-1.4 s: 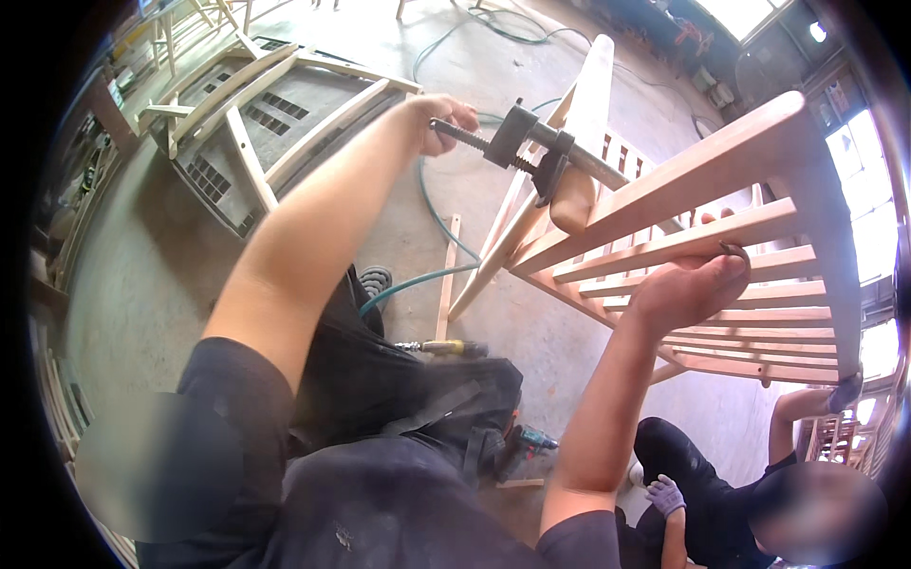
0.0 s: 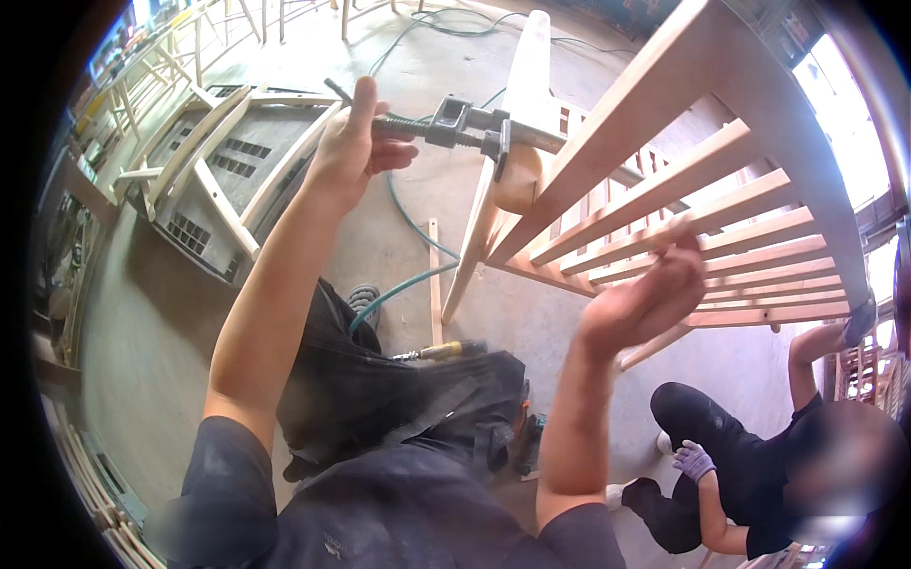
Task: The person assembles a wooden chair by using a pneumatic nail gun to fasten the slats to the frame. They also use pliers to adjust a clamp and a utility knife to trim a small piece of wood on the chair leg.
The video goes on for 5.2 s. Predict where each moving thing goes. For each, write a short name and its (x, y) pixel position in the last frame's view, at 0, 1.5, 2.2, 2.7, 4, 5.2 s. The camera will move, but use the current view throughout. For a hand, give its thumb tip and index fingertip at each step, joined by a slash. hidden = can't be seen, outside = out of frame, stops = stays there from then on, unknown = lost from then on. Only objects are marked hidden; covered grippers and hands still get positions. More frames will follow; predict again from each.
yellow pneumatic angle tool with hose: (444, 350) (444, 350) (452, 348) (461, 348) (543, 431) (560, 524)
small dark metal bolts: hidden (588, 329) (566, 447) (578, 460) hidden (615, 563)
left hand: (370, 82)/(396, 117) (382, 172)/(407, 184) (419, 374)/(409, 352) (451, 356)/(436, 328) (530, 437)/(508, 428) (543, 519)/(527, 515)
right hand: (672, 262)/(664, 244) (610, 337)/(596, 330) (570, 452)/(568, 447) (576, 462)/(581, 459) (600, 460)/(609, 452) (608, 560)/(623, 557)

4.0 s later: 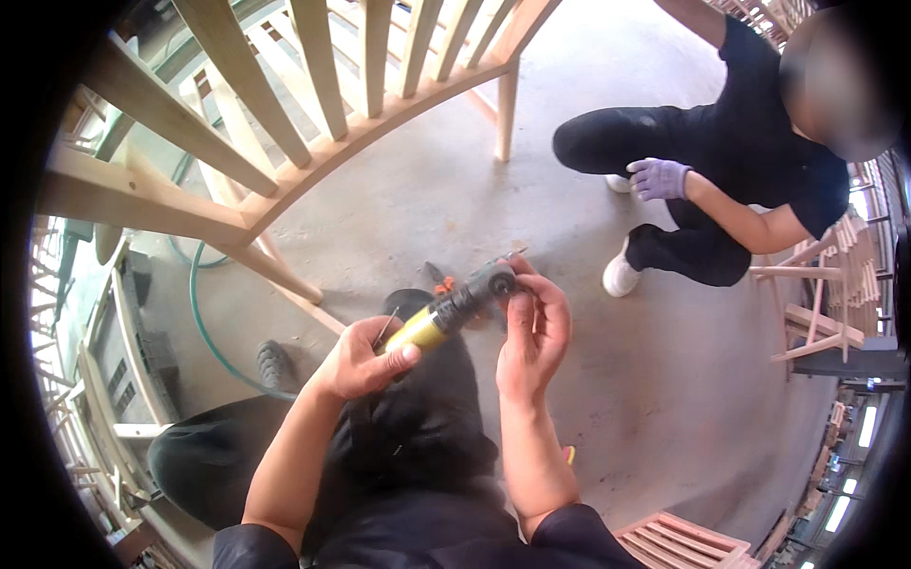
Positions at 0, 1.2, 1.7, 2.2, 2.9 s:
yellow pneumatic angle tool with hose: (431, 326) (557, 401) (557, 409) (549, 388) (354, 316)
left hand: (418, 350)/(409, 351) (516, 431)/(514, 421) (512, 428)/(521, 426) (515, 413)/(500, 409) (361, 344)/(352, 339)
right hand: (521, 294)/(524, 274) (649, 411)/(666, 390) (646, 421)/(666, 402) (640, 393)/(653, 370) (433, 378)/(428, 369)

